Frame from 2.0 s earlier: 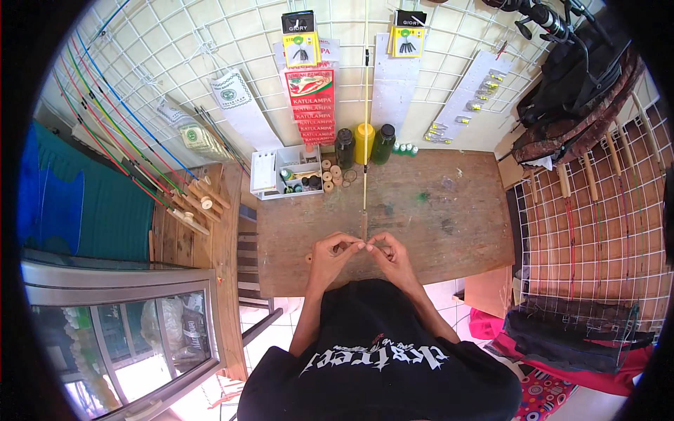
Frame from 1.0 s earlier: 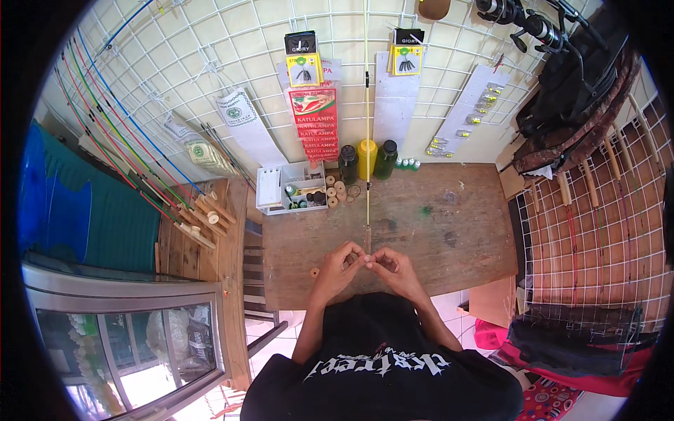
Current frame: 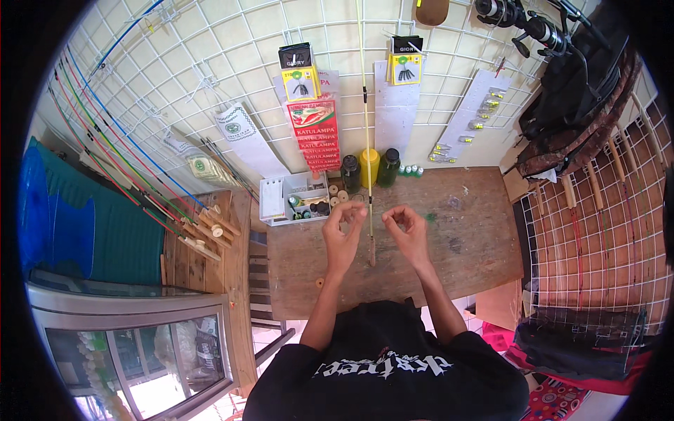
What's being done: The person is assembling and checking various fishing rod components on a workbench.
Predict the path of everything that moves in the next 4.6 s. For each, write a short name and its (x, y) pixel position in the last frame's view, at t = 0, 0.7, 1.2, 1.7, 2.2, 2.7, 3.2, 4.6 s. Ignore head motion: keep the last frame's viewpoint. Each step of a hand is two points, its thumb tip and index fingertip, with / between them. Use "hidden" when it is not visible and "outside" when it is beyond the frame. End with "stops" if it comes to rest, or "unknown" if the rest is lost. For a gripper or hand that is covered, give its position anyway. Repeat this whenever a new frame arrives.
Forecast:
thin pale yellow fishing rod with wooden handle: (364, 85) (367, 88) (373, 89) (371, 89) (376, 93) (398, 100) (405, 105) (424, 104)
left hand: (364, 212)/(361, 209) (372, 196)/(368, 191) (373, 196)/(370, 190) (370, 197)/(369, 192) (374, 201)/(372, 197) (383, 205)/(379, 200) (385, 211)/(381, 206) (394, 211)/(388, 208)
right hand: (385, 219)/(386, 218) (380, 212)/(382, 208) (380, 206)/(381, 202) (376, 204)/(376, 198) (379, 204)/(380, 202) (399, 139)/(400, 137) (411, 138)/(411, 132) (431, 105)/(430, 101)

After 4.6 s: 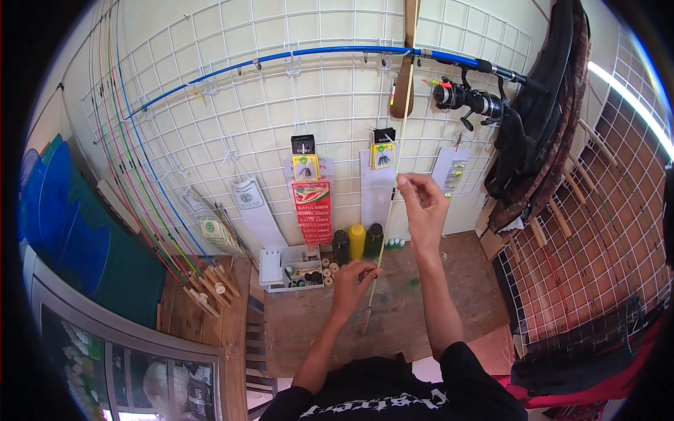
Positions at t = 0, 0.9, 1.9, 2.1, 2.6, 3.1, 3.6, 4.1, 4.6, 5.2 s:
thin pale yellow fishing rod with wooden handle: (396, 180) (399, 184) (405, 184) (405, 185) (410, 183) stops
right hand: (401, 180)/(400, 177) (425, 80)/(420, 79) (437, 68)/(431, 70) (438, 67)/(433, 67) (453, 69)/(448, 65) (444, 89)/(441, 85) (436, 94)/(431, 91) (442, 86)/(437, 85) (440, 80)/(434, 84) (447, 72)/(440, 75)

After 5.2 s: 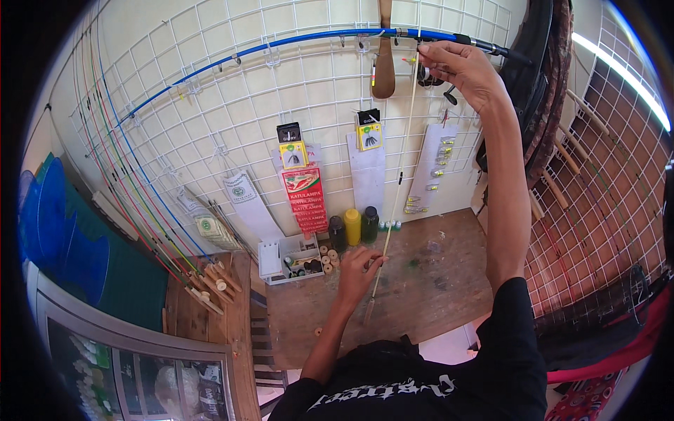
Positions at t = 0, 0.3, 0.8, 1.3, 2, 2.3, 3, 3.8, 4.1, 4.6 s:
thin pale yellow fishing rod with wooden handle: (403, 164) (403, 164) (408, 163) (434, 167) (396, 230) (353, 272) (384, 279) (425, 253) (428, 254) (447, 253)
left hand: (385, 260)/(379, 258) (386, 259)/(380, 257) (387, 259)/(382, 258) (381, 262)/(378, 257) (300, 289)/(299, 280) (270, 316)/(270, 308) (361, 281)/(362, 265) (405, 268)/(402, 263) (403, 273)/(400, 267) (455, 251)/(453, 239)
right hand: (426, 49)/(420, 53) (428, 48)/(421, 49) (429, 44)/(423, 47) (502, 44)/(485, 39) (500, 175)/(490, 170) (433, 236)/(431, 233) (425, 264)/(423, 261) (466, 237)/(462, 236) (473, 234)/(470, 233) (476, 237)/(472, 237)

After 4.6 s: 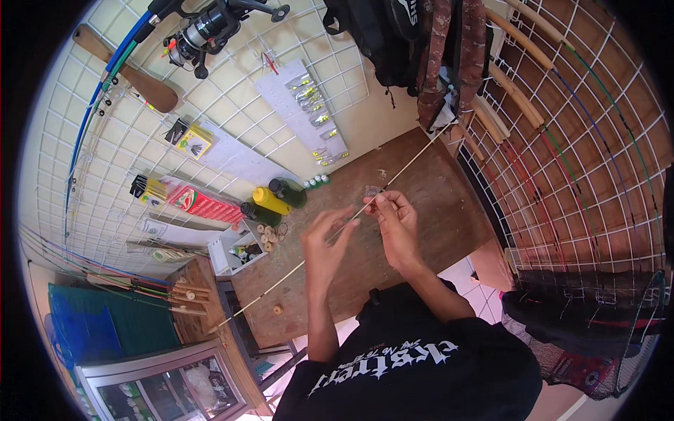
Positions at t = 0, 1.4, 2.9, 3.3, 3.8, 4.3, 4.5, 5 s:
thin pale yellow fishing rod with wooden handle: (339, 230) (334, 234) (334, 243) (334, 243) (332, 242) (341, 233) (348, 236) (322, 270)
left hand: (353, 223)/(347, 209) (359, 215)/(358, 211) (364, 218)/(363, 213) (365, 219)/(364, 213) (363, 217)/(361, 213) (370, 212)/(367, 207) (380, 213)/(377, 208) (399, 227)/(399, 225)

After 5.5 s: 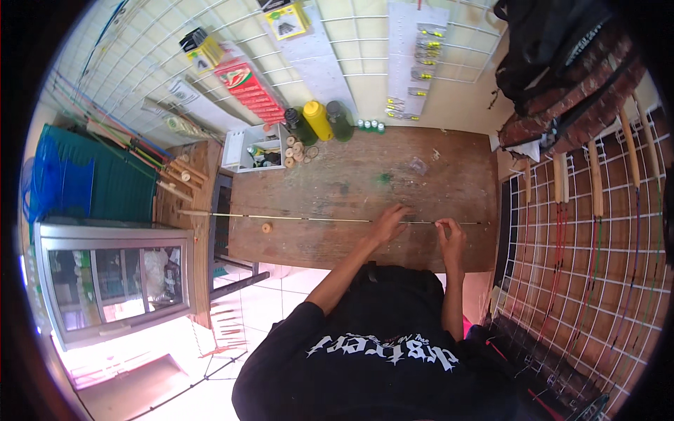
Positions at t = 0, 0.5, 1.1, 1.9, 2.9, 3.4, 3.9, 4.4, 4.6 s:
small yellow fishing float: hidden hidden hidden hidden (314, 207) (409, 225) (444, 216) (451, 214) (448, 211)
left hand: (405, 224)/(410, 210) (291, 199)/(289, 195) (266, 189)/(265, 189) (248, 163)/(249, 163) (311, 211)/(315, 208) (404, 224)/(406, 222) (441, 220)/(442, 215) (448, 217)/(449, 212) (448, 215)/(447, 211)
right hand: (438, 224)/(440, 223) (442, 212)/(446, 211) (443, 219)/(446, 220) (446, 219)/(450, 220) (438, 227)/(440, 226) (441, 228)/(441, 225) (453, 226)/(458, 216) (454, 225)/(470, 202) (452, 224)/(459, 209)

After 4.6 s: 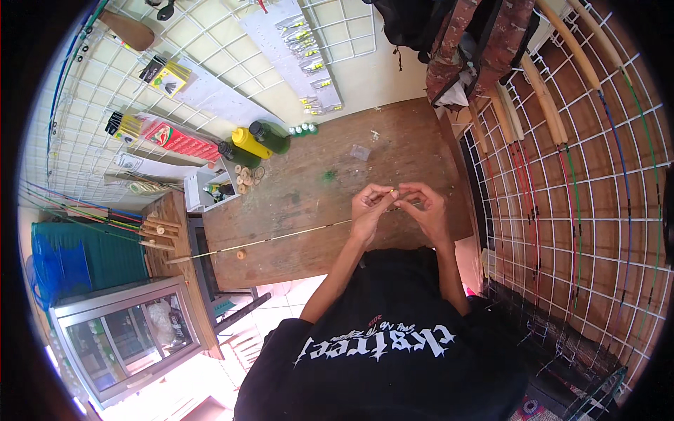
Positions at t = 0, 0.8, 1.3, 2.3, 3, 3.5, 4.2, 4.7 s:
small yellow fishing float: (394, 189) (399, 195) (400, 198) (398, 208) stops
left hand: (394, 194)/(393, 191) (398, 200)/(396, 194) (396, 201)/(396, 195) (396, 213)/(390, 207) stops
right hand: (400, 202)/(404, 185) (412, 201)/(415, 197) (413, 204)/(418, 201) (408, 218)/(414, 214) stops

